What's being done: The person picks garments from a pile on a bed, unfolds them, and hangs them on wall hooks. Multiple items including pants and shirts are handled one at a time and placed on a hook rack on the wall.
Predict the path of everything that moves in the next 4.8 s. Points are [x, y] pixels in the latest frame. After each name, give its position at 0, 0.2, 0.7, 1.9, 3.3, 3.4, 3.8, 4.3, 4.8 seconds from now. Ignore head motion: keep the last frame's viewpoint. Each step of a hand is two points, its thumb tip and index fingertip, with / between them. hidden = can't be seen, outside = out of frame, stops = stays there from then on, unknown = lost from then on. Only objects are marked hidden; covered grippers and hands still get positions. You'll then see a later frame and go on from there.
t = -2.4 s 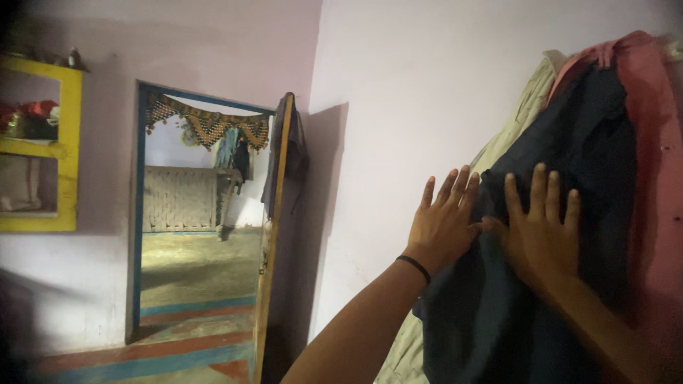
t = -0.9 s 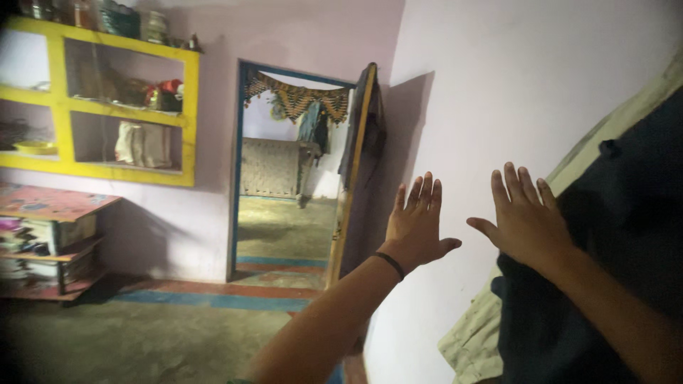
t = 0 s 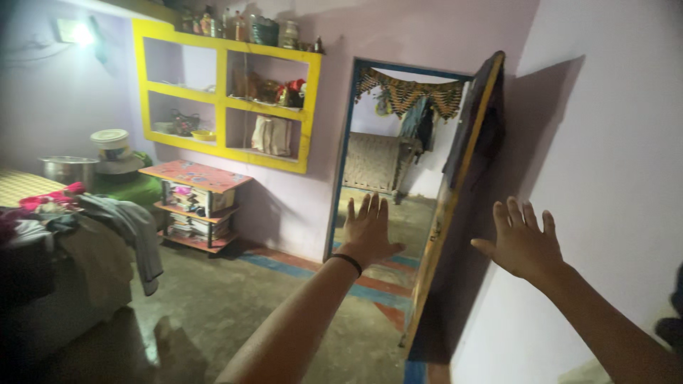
left hand: [403, 249]/[383, 198] [381, 239]/[357, 191] [336, 203]/[306, 160] [245, 206]/[224, 172] [122, 186]/[105, 160] [111, 188]/[96, 172] [89, 187]/[73, 170] [89, 186]/[68, 159] [63, 194]/[48, 168]
right hand: [477, 243]/[501, 203] [450, 237]/[474, 195] [392, 192]/[409, 146] [295, 190]/[310, 164] [175, 167]/[189, 144] [168, 172]/[183, 150] [151, 174]/[167, 157] [134, 164]/[150, 144] [118, 171]/[130, 150]

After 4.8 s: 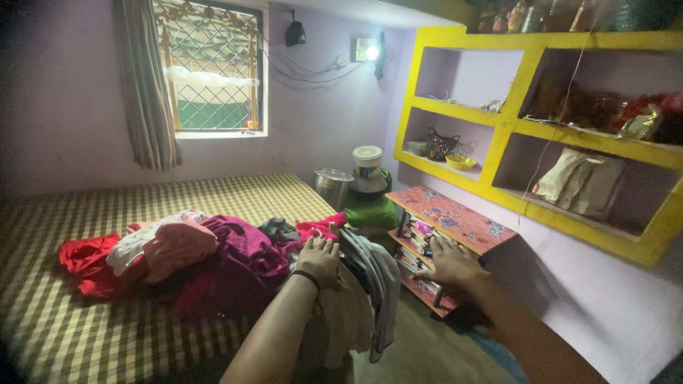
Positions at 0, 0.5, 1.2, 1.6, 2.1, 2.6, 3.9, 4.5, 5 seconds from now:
left hand: [341, 290]/[334, 243] [320, 254]/[311, 215] [311, 235]/[307, 206] [317, 222]/[313, 196] [311, 226]/[308, 203] [299, 248]/[298, 225] [327, 247]/[327, 230] [323, 247]/[321, 228] [319, 249]/[324, 229]
right hand: [417, 278]/[435, 237] [380, 243]/[395, 208] [385, 223]/[399, 194] [381, 216]/[396, 190] [364, 224]/[377, 202] [339, 242]/[350, 222] [345, 255]/[358, 243] [338, 238]/[354, 228] [324, 247]/[324, 245]

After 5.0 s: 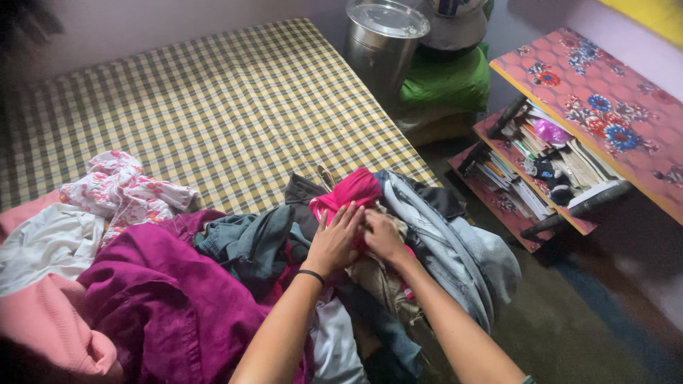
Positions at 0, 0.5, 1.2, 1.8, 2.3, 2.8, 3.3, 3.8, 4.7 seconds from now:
blue jeans, inside out: [459, 251] [479, 255] [473, 251] [461, 239] [467, 264] [483, 285] [565, 356] outside outside
bright pink cloth with white trim: [352, 203] [359, 216] stops
left hand: [353, 252]/[361, 206] [372, 255]/[376, 215] [385, 240]/[399, 206] [433, 220]/[419, 187] [478, 198]/[462, 206] [508, 237]/[505, 222] [645, 304]/[649, 284] outside outside
right hand: [360, 229]/[361, 220] [423, 218]/[438, 209] [451, 223]/[457, 223] [521, 231]/[527, 232] [472, 239]/[495, 211] [536, 244]/[537, 231] outside/[675, 318] outside outside

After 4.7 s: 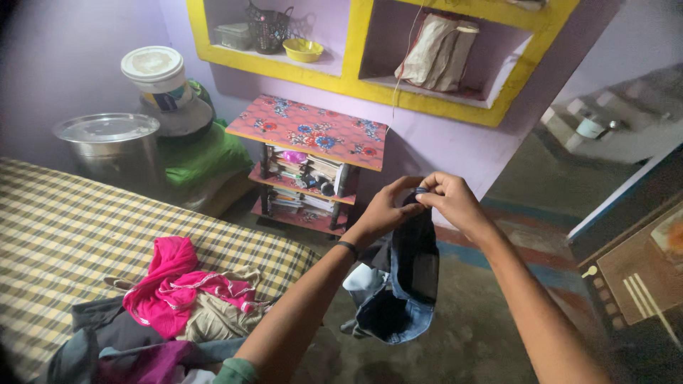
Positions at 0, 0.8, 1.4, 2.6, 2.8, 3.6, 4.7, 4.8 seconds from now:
blue jeans, inside out: [397, 279] [430, 332] outside outside outside hidden hidden hidden
left hand: [423, 208]/[422, 182] [477, 241]/[455, 222] [665, 256]/[646, 153] unknown
right hand: [420, 197]/[420, 193] [469, 235]/[491, 210] [651, 256]/outside unknown

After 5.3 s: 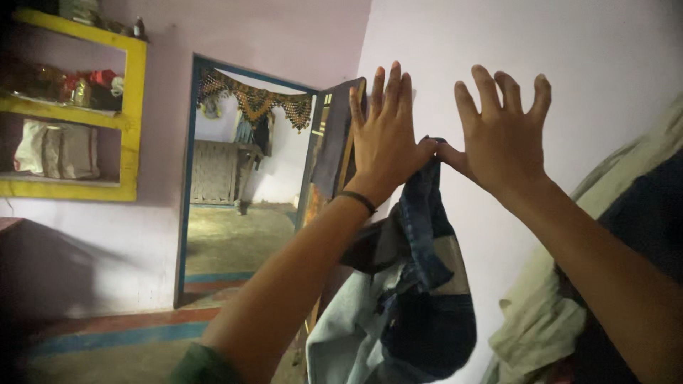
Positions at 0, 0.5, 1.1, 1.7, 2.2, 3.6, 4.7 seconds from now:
blue jeans, inside out: [400, 293] [535, 319] [615, 288] [671, 254] outside outside outside
left hand: [434, 145]/[401, 76] [517, 156]/[495, 159] [612, 124]/[592, 139] [676, 110]/[643, 131] outside outside [653, 205]/[618, 190]
right hand: [435, 148]/[463, 88] [519, 158]/[542, 149] [621, 129]/[636, 126] outside outside outside outside

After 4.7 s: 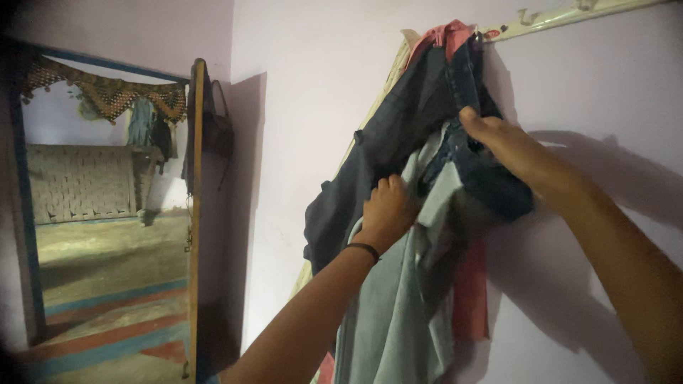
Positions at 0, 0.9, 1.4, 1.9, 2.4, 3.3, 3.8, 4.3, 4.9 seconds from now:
blue jeans, inside out: [432, 219] [413, 223] [418, 224] [415, 215] [414, 217] [426, 254] stops
left hand: [421, 198]/[398, 185] [409, 225]/[379, 166] [405, 218]/[391, 171] [383, 222]/[379, 178] [409, 191]/[380, 139] [420, 197]/[393, 130] [383, 226]/[353, 160] [306, 280]/[270, 214] outside/[107, 319]
right hand: [467, 119]/[470, 152] [441, 183]/[467, 176] [430, 170]/[458, 127] [411, 181]/[435, 145] [425, 183]/[450, 146] [416, 163]/[442, 117] [389, 195]/[407, 142] [341, 244]/[361, 191] [237, 329]/[253, 271]

